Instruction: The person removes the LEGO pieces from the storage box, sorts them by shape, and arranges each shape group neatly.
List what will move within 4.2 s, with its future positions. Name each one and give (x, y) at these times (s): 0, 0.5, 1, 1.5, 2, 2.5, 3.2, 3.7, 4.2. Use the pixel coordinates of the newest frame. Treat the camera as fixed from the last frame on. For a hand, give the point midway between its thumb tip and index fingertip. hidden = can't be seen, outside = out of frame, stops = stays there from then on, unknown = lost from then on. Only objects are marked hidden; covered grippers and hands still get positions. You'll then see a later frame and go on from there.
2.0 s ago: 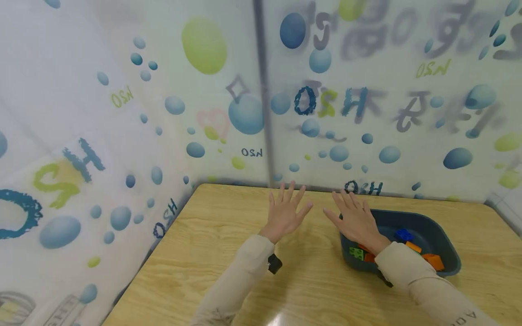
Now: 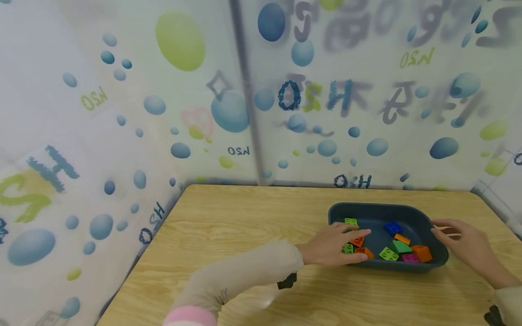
left hand: (364, 245) (393, 241) (402, 229) (396, 232) (398, 237) (395, 246) (394, 251) (393, 253) (395, 248)

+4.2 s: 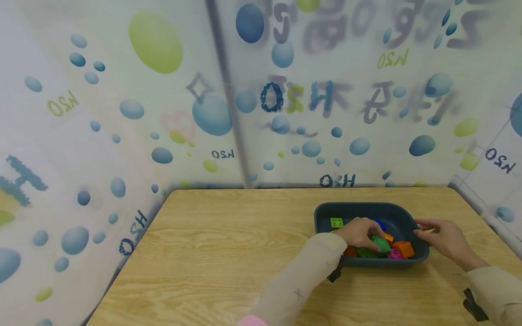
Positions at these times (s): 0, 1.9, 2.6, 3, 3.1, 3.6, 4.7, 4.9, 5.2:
dark green curved LEGO brick: (381, 244) (419, 302) (418, 299) (419, 294) stops
left hand: (379, 246) (423, 307) (419, 304) (421, 299) (422, 298) (420, 295) (419, 293) (414, 295) (401, 301)

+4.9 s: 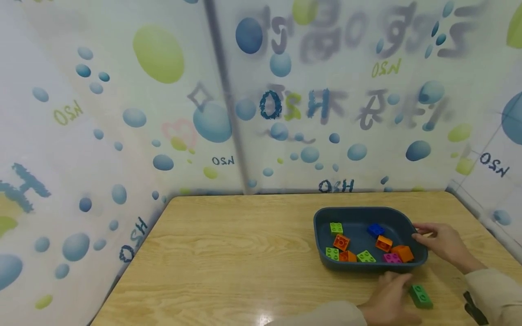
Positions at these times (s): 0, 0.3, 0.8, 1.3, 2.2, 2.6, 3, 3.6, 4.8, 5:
orange curved LEGO brick: (383, 244) (383, 244) (383, 244) (383, 244) (384, 244) (383, 246) (381, 246) (377, 248) (370, 251) (379, 262)
left hand: (415, 298) (402, 304) (394, 263) (382, 238) (380, 245) (380, 246) (378, 248) (375, 249) (371, 254) (380, 265)

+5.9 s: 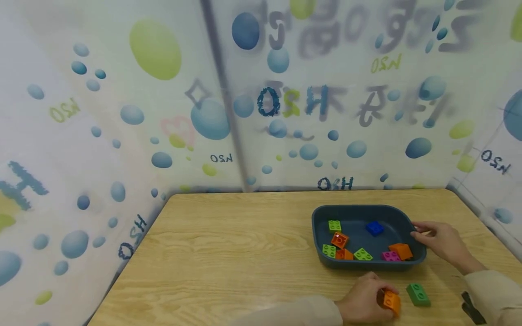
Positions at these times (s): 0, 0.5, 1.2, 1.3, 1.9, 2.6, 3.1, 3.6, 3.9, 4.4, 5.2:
left hand: (393, 306) (391, 303) (393, 301) (393, 300) (392, 301) (392, 300) (379, 297) (363, 268) (355, 243) (350, 238) (346, 243)

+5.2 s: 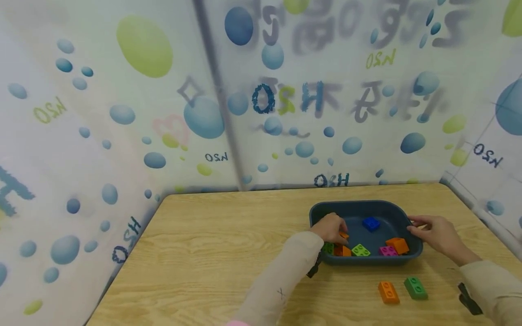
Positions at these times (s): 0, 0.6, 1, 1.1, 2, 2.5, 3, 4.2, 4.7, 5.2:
orange curved LEGO brick: (343, 236) (342, 238) (341, 238) (342, 237) (335, 231) (342, 249) (351, 291) (358, 293) stops
left hand: (343, 240) (340, 239) (337, 243) (339, 241) (334, 232) (340, 250) (350, 292) (357, 296) stops

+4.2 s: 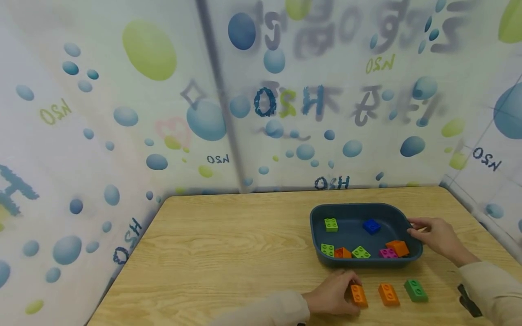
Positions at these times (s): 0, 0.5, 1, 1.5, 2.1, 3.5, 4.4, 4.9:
left hand: (358, 298) (358, 298) (360, 299) (360, 299) (361, 297) (348, 251) stops

